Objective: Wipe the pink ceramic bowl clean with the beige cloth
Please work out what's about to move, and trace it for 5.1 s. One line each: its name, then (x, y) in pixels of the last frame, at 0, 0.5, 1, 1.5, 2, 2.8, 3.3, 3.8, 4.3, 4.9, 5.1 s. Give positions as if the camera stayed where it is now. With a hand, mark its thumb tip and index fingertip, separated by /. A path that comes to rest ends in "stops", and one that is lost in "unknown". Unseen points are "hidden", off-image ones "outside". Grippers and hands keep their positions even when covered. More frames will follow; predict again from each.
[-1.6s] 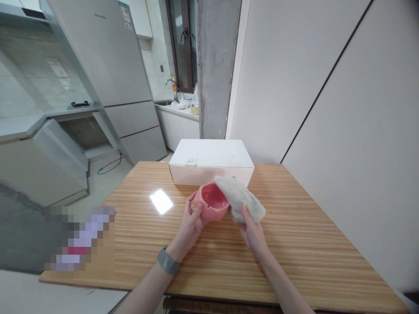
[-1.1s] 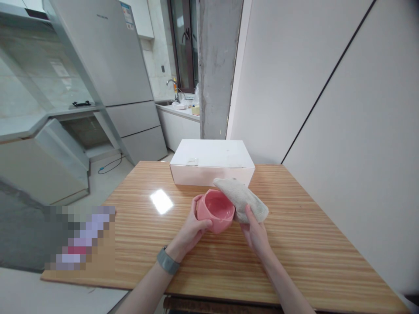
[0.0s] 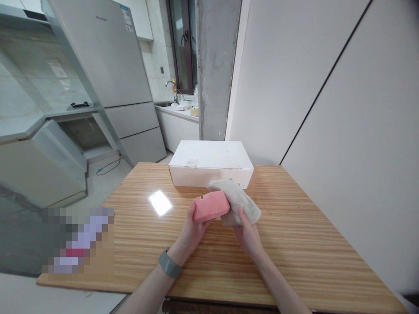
beige cloth: (238, 201) (238, 202) (235, 203) (240, 202) (235, 202) (242, 202) (235, 204) (233, 204) (240, 203) (232, 205) (230, 206)
left hand: (194, 200)/(207, 197) (194, 201)/(206, 199) (196, 205)/(193, 195) (202, 210)/(206, 197) (197, 202)/(202, 196) (201, 207)/(204, 195) (204, 211)/(197, 197) (204, 209)/(194, 192) (215, 224)/(204, 194) (212, 216)/(195, 191) (212, 213)/(192, 190)
right hand: (240, 205)/(237, 196) (237, 209)/(235, 199) (236, 209)/(235, 200) (242, 205)/(237, 196) (240, 205)/(234, 197) (248, 204)/(242, 197) (241, 206)/(233, 198) (240, 206)/(234, 199) (243, 203)/(235, 196) (236, 206)/(230, 198) (235, 208)/(230, 201)

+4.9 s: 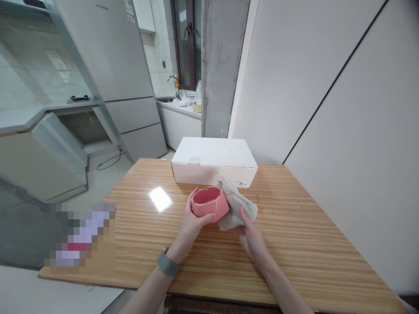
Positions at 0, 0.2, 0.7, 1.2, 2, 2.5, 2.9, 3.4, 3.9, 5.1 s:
pink ceramic bowl: (209, 204) (207, 202) (218, 205) (213, 203) (216, 201) (212, 209) (207, 206) (219, 203) (215, 207) (218, 208)
beige cloth: (236, 204) (234, 205) (245, 201) (239, 203) (242, 201) (239, 207) (236, 207) (245, 202) (241, 202) (245, 202)
left hand: (216, 214)/(198, 188) (215, 212)/(195, 188) (220, 224)/(206, 190) (219, 217)/(201, 188) (206, 205)/(204, 188) (214, 216)/(202, 188) (211, 210)/(197, 188) (213, 212)/(202, 187) (218, 219)/(205, 190) (222, 225)/(205, 189)
right hand: (241, 205)/(234, 197) (239, 206)/(233, 200) (248, 201)/(239, 193) (244, 203)/(235, 196) (247, 203)/(241, 196) (244, 205)/(234, 198) (241, 207)/(233, 201) (249, 203)/(243, 195) (246, 203)/(238, 197) (250, 204)/(243, 196)

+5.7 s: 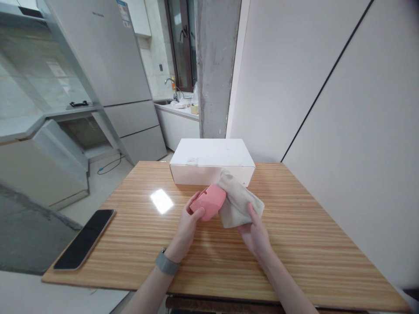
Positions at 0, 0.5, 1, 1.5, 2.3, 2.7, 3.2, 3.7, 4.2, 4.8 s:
pink ceramic bowl: (209, 201) (215, 206) (198, 197) (201, 197) (211, 204) (213, 210) (206, 214) (202, 204) (206, 205) (213, 211)
beige cloth: (239, 201) (240, 198) (224, 208) (228, 210) (250, 194) (233, 197) (220, 205) (219, 207) (231, 203) (235, 199)
left hand: (203, 206)/(201, 191) (200, 206)/(214, 198) (196, 200)/(201, 191) (204, 205)/(194, 191) (198, 199)/(213, 197) (207, 205)/(219, 203) (199, 199)/(215, 199) (195, 195)/(213, 195) (193, 196)/(212, 195) (208, 207)/(219, 206)
right hand: (249, 201)/(241, 195) (240, 206)/(235, 195) (227, 217)/(221, 208) (232, 215)/(223, 209) (252, 199)/(251, 190) (232, 210)/(230, 197) (230, 220)/(224, 208) (233, 221)/(228, 212) (236, 211)/(234, 199) (235, 207)/(232, 196)

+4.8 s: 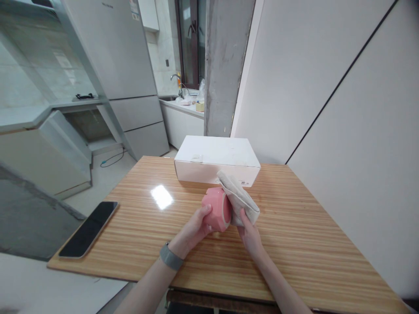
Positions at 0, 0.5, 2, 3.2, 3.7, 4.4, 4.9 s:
pink ceramic bowl: (217, 209) (210, 209) (214, 203) (270, 198) stops
beige cloth: (239, 199) (228, 206) (240, 249) stops
left hand: (212, 205)/(222, 204) (208, 200)/(218, 200) (217, 214)/(204, 188) (219, 208)/(218, 194) (216, 206)/(216, 198) (214, 205)/(216, 200) (213, 205)/(215, 201)
right hand: (239, 206)/(235, 196) (225, 225)/(223, 210) (249, 232)/(260, 214) (261, 210)/(277, 188) (263, 206)/(281, 189) (262, 207)/(280, 191) (276, 226)/(282, 234)

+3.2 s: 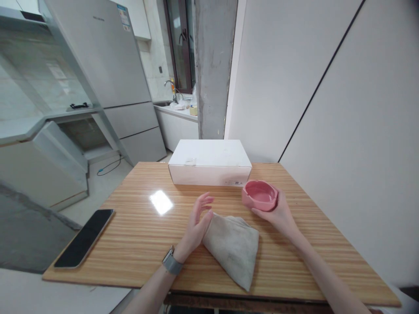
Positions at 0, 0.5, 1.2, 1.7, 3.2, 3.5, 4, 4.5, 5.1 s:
beige cloth: (234, 247) (234, 247) (234, 247) (234, 247) (284, 239) (288, 241) stops
left hand: (211, 209)/(210, 195) (209, 206)/(209, 199) (206, 206)/(209, 201) (206, 206)/(209, 202) (206, 207)/(208, 202) (208, 208)/(211, 210) (219, 223)/(222, 229) stops
right hand: (253, 208)/(268, 186) (256, 204)/(273, 187) (255, 206)/(271, 189) (268, 222)/(274, 230) (296, 224)/(301, 225) (290, 219)/(286, 219) (218, 227)/(213, 220) stops

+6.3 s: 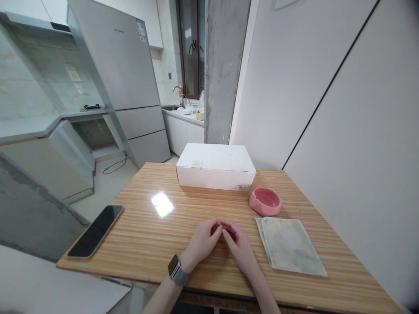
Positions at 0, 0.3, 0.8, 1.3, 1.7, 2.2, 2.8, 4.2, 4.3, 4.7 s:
pink ceramic bowl: (266, 201) (266, 201) (266, 201) (266, 201) (266, 201) (243, 200) (214, 197) (150, 192) stops
left hand: (222, 226)/(225, 232) (223, 226)/(225, 232) (222, 226)/(225, 231) (227, 220)/(228, 225) (272, 216)/(251, 187) unknown
right hand: (222, 230)/(218, 223) (222, 230)/(217, 223) (222, 229)/(218, 223) (232, 226)/(229, 219) (272, 242)/(261, 240) (269, 241)/(258, 239) (271, 242)/(260, 241) (291, 237)/(298, 235) (297, 241)/(311, 240) (292, 236)/(296, 238)

